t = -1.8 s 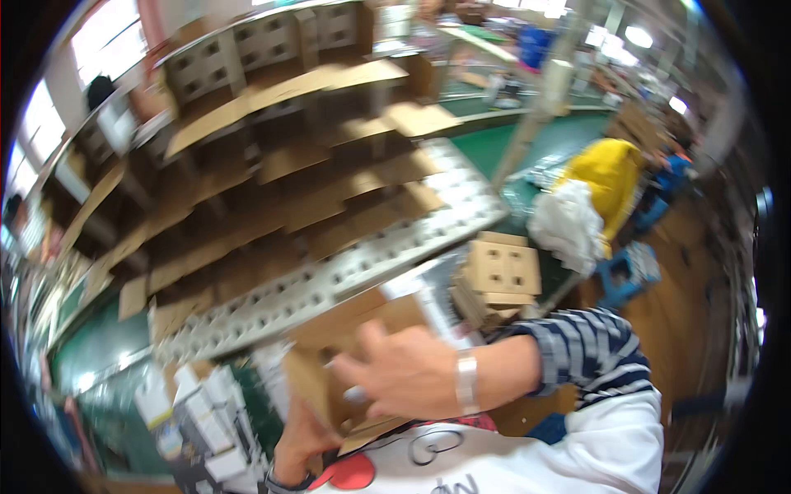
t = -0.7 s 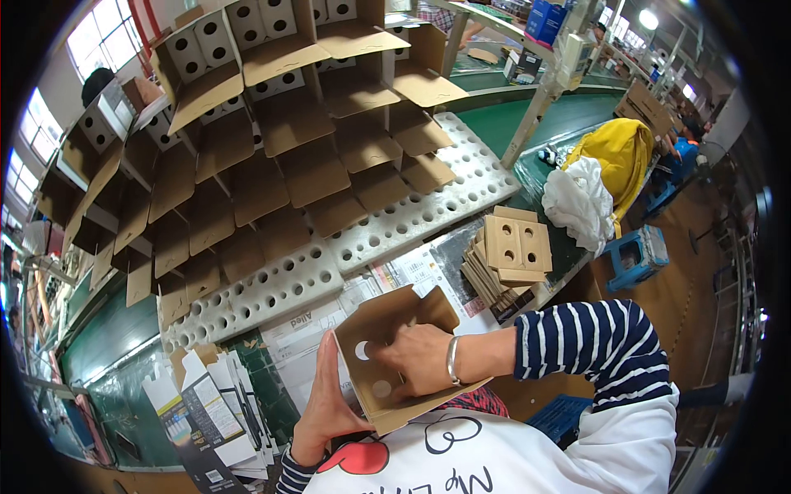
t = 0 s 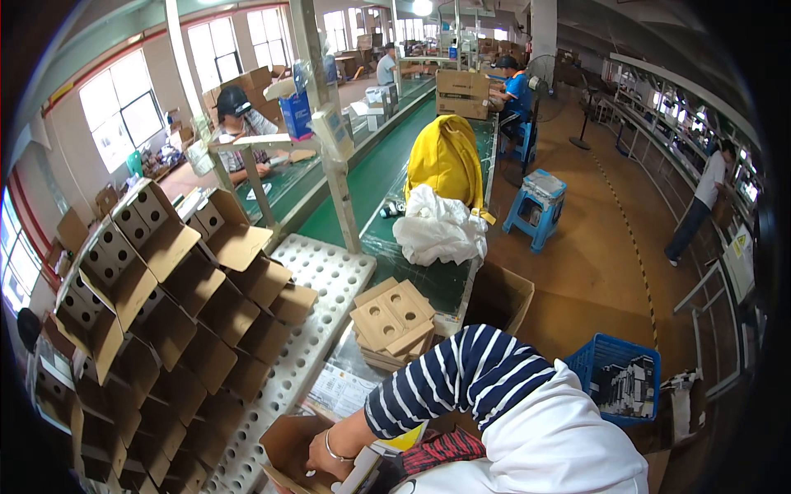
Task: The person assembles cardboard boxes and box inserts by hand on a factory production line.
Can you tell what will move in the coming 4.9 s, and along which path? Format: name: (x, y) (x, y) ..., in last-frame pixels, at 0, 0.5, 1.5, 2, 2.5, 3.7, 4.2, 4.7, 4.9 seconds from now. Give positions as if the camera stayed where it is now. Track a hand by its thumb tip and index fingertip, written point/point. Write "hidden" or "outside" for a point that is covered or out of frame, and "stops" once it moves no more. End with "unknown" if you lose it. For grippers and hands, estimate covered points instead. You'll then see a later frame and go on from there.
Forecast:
printed cardboard box: (309, 457) (274, 462) (305, 474) (315, 475) (330, 482) (323, 486) (324, 485) (272, 467) (298, 472)
four-hole cardboard insert: (309, 467) hidden hidden hidden hidden hidden hidden (321, 463) (336, 475)
left hand: outside outside/(297, 490) (284, 476)/(272, 467) (293, 492)/(291, 479) (324, 493)/(286, 465) (280, 488)/(288, 472) outside/(289, 469) outside/(213, 474) outside/(275, 475)
right hand: (344, 485)/(312, 473) outside/(279, 480) (306, 460)/(289, 438) (311, 453)/(301, 463) (333, 480)/(300, 453) (313, 376)/(298, 377) (332, 364)/(315, 380) (321, 404)/(286, 369) (321, 451)/(302, 429)

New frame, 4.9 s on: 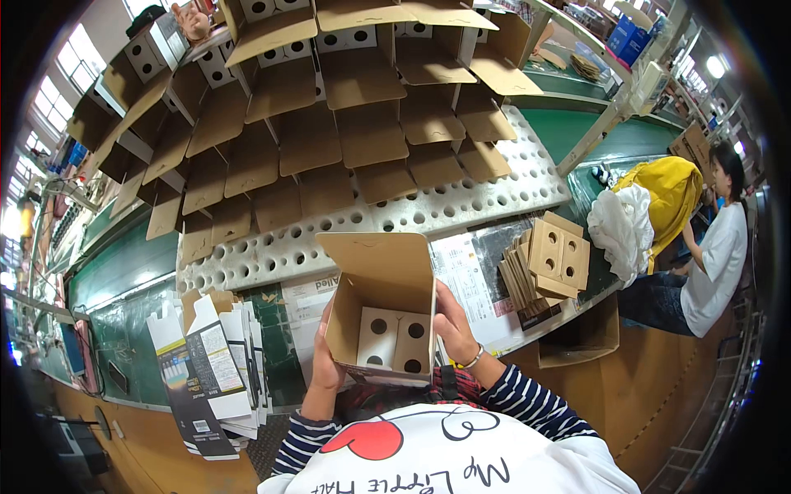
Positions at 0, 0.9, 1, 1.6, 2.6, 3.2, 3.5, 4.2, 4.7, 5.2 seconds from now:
printed cardboard box: (383, 315) (376, 328) (376, 326) (374, 310) (93, 83) (115, 92) stops
four-hole cardboard insert: (394, 340) (393, 334) (393, 332) hidden hidden (112, 89) (112, 89) (112, 89) hidden hidden
printed cardboard box: (198, 374) (198, 374) (198, 374) (198, 374) (198, 374) (198, 374) (198, 374) (183, 367) (423, 297) (394, 366)
left hand: (316, 322)/(341, 291) (385, 335)/(383, 314) (385, 333)/(385, 314) (388, 350)/(391, 316) (87, 160)/(90, 121) (100, 229)/(75, 197) (171, 365)/(142, 355) (151, 368)/(141, 370) (368, 376)/(366, 356) (375, 387)/(324, 282)
right hand: (439, 319)/(420, 275) (408, 312)/(399, 295) (408, 311)/(399, 294) (412, 328)/(386, 303) (419, 336)/(412, 322) (399, 342)/(387, 331) (399, 354)/(388, 345) (419, 361)/(407, 353) (452, 263)/(458, 230) (470, 383)/(429, 324)

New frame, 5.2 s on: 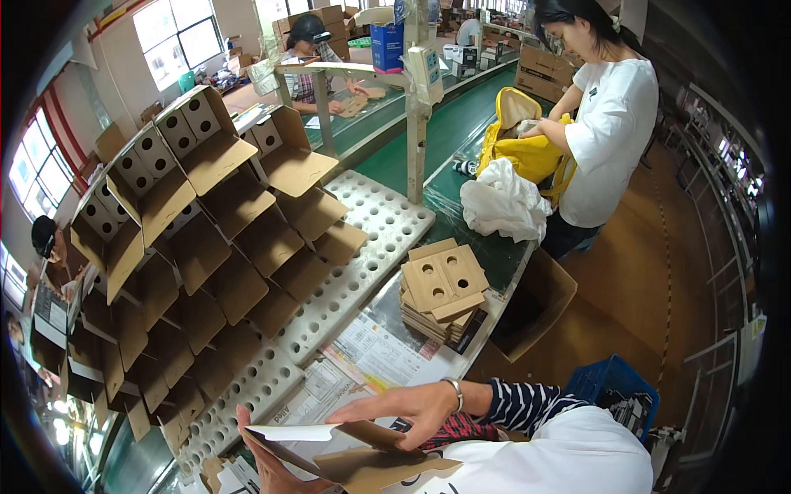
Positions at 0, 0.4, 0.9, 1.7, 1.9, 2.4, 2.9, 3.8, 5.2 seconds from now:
printed cardboard box: (346, 454) (354, 440) (353, 424) (365, 422) (364, 433) (377, 418) (373, 415) (340, 405) (349, 401)
four-hole cardboard insert: (445, 279) (445, 279) (445, 276) (335, 377) (325, 419) (349, 434) (354, 429) (329, 418) hidden
left hand: (345, 475)/(248, 425) (336, 456)/(284, 426) (350, 458)/(287, 416) (377, 472)/(295, 420) (379, 475)/(304, 420) (383, 478)/(301, 427) (380, 474)/(305, 423) (366, 466)/(287, 417) (317, 414)/(308, 394)
right hand: (403, 441)/(335, 418) (410, 402)/(366, 370) (458, 321)/(431, 274) (395, 413)/(327, 378) (377, 453)/(318, 417) (373, 459)/(339, 425) (376, 455)/(344, 421) (320, 438)/(289, 395) (338, 430)/(320, 404)

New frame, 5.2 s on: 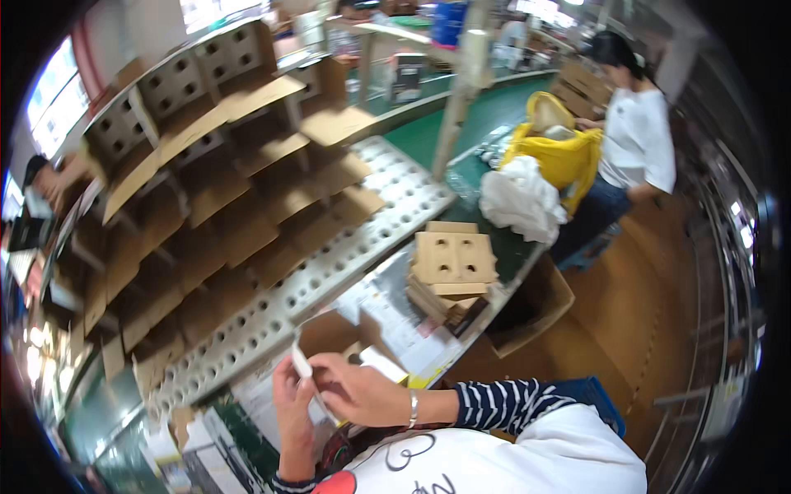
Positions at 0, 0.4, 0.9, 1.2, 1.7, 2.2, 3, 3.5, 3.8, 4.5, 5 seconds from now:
printed cardboard box: (346, 364) (376, 376) (362, 371) (368, 382) (365, 380) (371, 386) (372, 396) (315, 389) (309, 371) (289, 381) (295, 392)
four-hole cardboard insert: hidden (373, 355) hidden hidden hidden hidden hidden hidden (319, 382) (316, 386) (325, 391)
left hand: (315, 373)/(306, 349) (337, 370)/(317, 345) (329, 361)/(320, 342) (332, 370)/(329, 350) (358, 385)/(338, 356) (357, 373)/(337, 352) (345, 375)/(338, 366) (246, 447)/(228, 343) (276, 394)/(287, 381) (271, 409)/(257, 393) (316, 402)/(307, 380)
right hand: (334, 394)/(321, 362) (388, 327)/(382, 314) (372, 343)/(358, 331) (371, 348)/(360, 339) (378, 378)/(354, 338) (374, 373)/(360, 336) (380, 363)/(380, 352) (424, 357)/(351, 298) (357, 370)/(352, 320) (336, 366)/(321, 342) (327, 375)/(309, 360)

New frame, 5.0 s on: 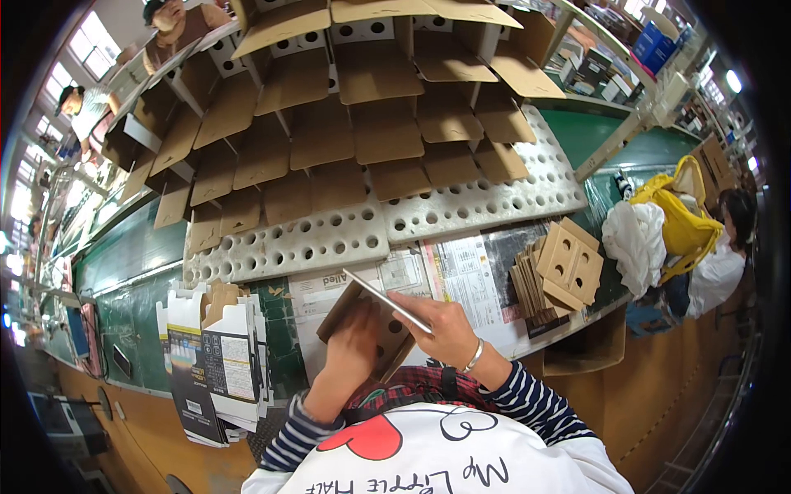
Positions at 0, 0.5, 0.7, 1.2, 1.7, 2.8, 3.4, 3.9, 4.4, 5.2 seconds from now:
printed cardboard box: (371, 327) (361, 323) (367, 346) (68, 105) (103, 102) (117, 83) stops
printed cardboard box: (208, 364) (208, 364) (208, 364) (208, 364) (208, 364) (201, 361) (153, 375) (415, 340) (477, 407) (432, 361)
left hand: (370, 339)/(373, 313) (392, 346)/(399, 326) (367, 344)/(376, 316) (65, 238)/(72, 225) (106, 156)/(111, 153) (198, 363)/(180, 352) (133, 324)/(140, 331) (329, 380)/(319, 366) (411, 358)/(407, 329) (396, 400)/(379, 336)
right hand: (403, 319)/(393, 296) (416, 332)/(389, 302) (413, 334)/(386, 310) (432, 320)/(430, 304) (426, 360)/(422, 345) (407, 371)/(401, 363) (406, 349)/(404, 337) (478, 273)/(481, 244) (471, 410)/(442, 343) (550, 308)/(562, 252)

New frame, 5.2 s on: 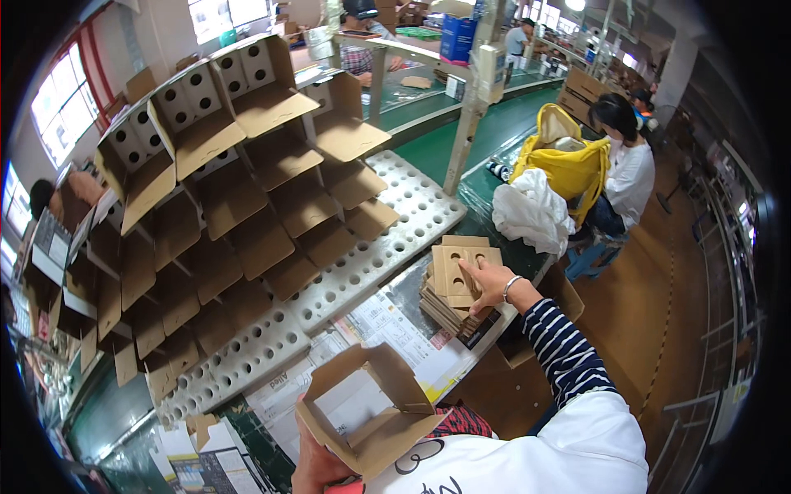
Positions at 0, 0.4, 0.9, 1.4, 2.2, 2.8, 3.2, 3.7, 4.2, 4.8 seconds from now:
printed cardboard box: (368, 410) (338, 386) (364, 405) (358, 416) (366, 400) (386, 399) (361, 382) (340, 375) (335, 391) (349, 401)
four-hole cardboard insert: (467, 272) (464, 257) (353, 361) (335, 385) (357, 403) (372, 407) (359, 396) (351, 388) (343, 380) hidden
left hand: (370, 454)/(329, 409) (367, 452)/(305, 395) (383, 448)/(310, 386) (380, 451)/(329, 399) (385, 444)/(321, 398) (389, 447)/(326, 393) (377, 448)/(324, 385) (346, 446)/(306, 380) (314, 397)/(301, 382) (316, 399)/(303, 380)
right hand: (476, 316)/(462, 264) (471, 292)/(470, 244) (389, 397)/(343, 366) (352, 414)/(324, 388) (374, 424)/(349, 398) (388, 432)/(365, 406) (358, 421)/(340, 383) (371, 428)/(350, 382) (377, 435)/(356, 406) (359, 380)/(342, 363)

